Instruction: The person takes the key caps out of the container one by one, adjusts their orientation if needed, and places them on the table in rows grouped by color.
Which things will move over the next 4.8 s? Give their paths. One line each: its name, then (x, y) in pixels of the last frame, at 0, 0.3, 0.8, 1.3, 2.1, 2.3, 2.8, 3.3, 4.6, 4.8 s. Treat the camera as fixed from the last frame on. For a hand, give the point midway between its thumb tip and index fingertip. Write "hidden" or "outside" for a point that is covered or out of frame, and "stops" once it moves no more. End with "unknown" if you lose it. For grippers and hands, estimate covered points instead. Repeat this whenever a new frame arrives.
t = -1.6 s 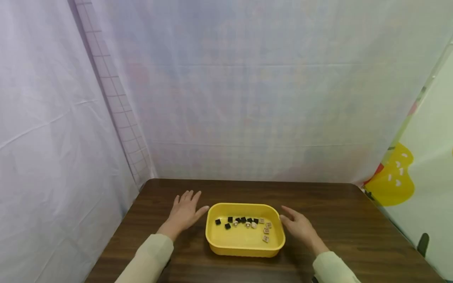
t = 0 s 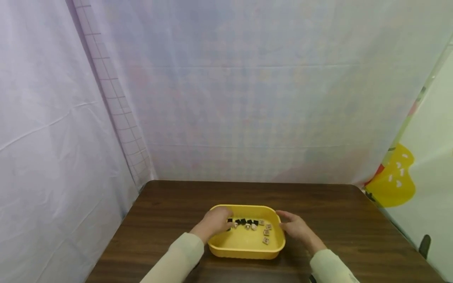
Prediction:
pale pink keycap: (235, 226) (235, 226) (236, 226) (237, 228) (240, 231) (240, 232) (236, 220) (199, 207) (194, 222) (194, 223)
left hand: (241, 220) (239, 224) (242, 225) (243, 229) (246, 230) (246, 231) (244, 217) (208, 206) (202, 221) (202, 220)

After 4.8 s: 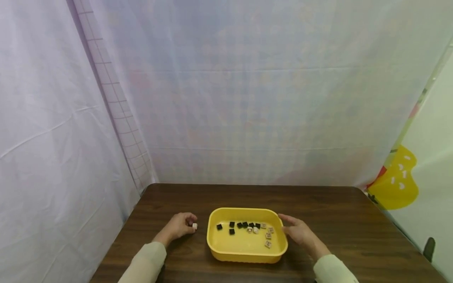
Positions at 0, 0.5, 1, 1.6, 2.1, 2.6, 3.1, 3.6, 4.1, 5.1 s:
pale pink keycap: (250, 230) (250, 230) (250, 230) (250, 230) (251, 232) (251, 232) (251, 233) (241, 219) (210, 205) (187, 224)
left hand: (203, 223) (201, 215) (226, 205) (256, 221) (258, 229) (258, 231) (259, 233) (250, 216) (219, 203) (196, 223)

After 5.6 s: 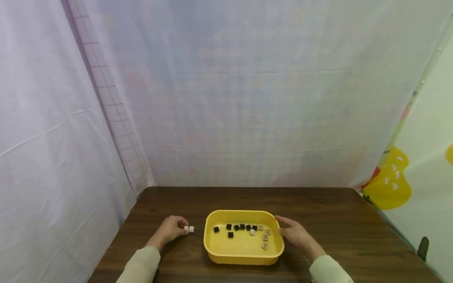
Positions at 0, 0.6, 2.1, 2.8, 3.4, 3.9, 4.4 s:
left hand: (195, 227) (197, 226) (258, 226) (262, 232) (261, 232) (260, 233) (259, 227)

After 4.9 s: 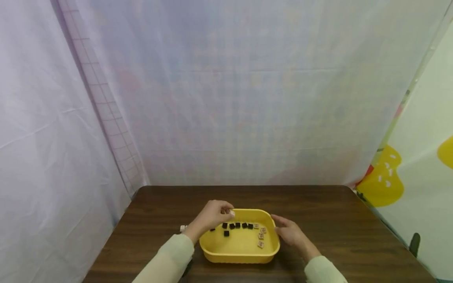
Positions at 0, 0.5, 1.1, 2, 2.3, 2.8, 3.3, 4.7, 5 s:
pale pink keycap: (232, 214) (191, 205) (174, 224) (177, 228) stops
left hand: (241, 210) (200, 202) (183, 221) (187, 226) (186, 226) (195, 213) (229, 209) (266, 240) (261, 241)

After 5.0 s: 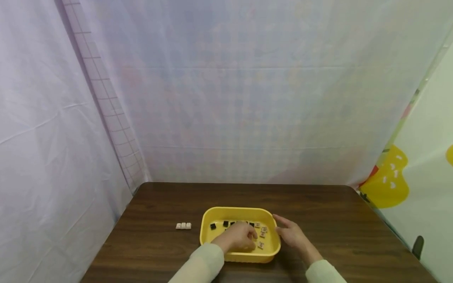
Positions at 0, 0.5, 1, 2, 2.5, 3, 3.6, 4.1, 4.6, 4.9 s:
pale pink keycap: (260, 245) (261, 245) (253, 233) (244, 227) (220, 207) (180, 206) (172, 224) stops
left hand: (262, 240) (268, 242) (262, 234) (253, 223) (229, 204) (190, 205) (181, 221) (183, 224) (183, 218) (192, 209)

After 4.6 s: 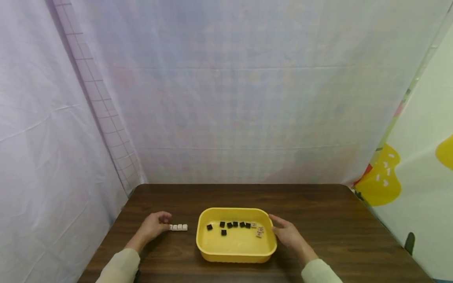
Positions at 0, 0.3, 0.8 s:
left hand: (179, 219) (188, 210) (218, 201)

